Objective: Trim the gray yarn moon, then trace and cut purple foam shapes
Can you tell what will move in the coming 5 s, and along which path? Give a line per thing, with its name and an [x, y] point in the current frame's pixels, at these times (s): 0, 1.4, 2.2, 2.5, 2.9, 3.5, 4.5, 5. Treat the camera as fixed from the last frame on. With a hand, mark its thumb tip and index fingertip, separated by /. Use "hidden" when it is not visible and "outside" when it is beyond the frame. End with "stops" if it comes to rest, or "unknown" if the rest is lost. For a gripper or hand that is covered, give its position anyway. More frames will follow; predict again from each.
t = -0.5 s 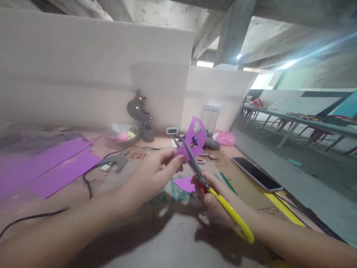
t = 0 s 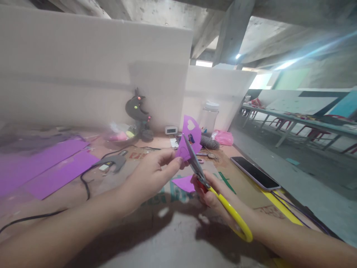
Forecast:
purple foam shape with heart cutouts: [190, 139] [190, 139] [189, 139] [189, 139] [189, 140] [190, 140] [193, 141] [204, 158]
left hand: [182, 158]/[184, 168] [182, 159]/[186, 169] [184, 159]/[186, 170] [183, 159]/[183, 171] [183, 158]/[182, 172] [180, 159]/[177, 172] [176, 154]/[172, 168] [181, 166]/[174, 178]
right hand: [205, 194]/[194, 188] [206, 194]/[194, 187] [205, 194]/[194, 188] [204, 193]/[193, 186] [204, 193]/[194, 187] [202, 192]/[193, 187] [201, 193]/[193, 188] [211, 203]/[191, 186]

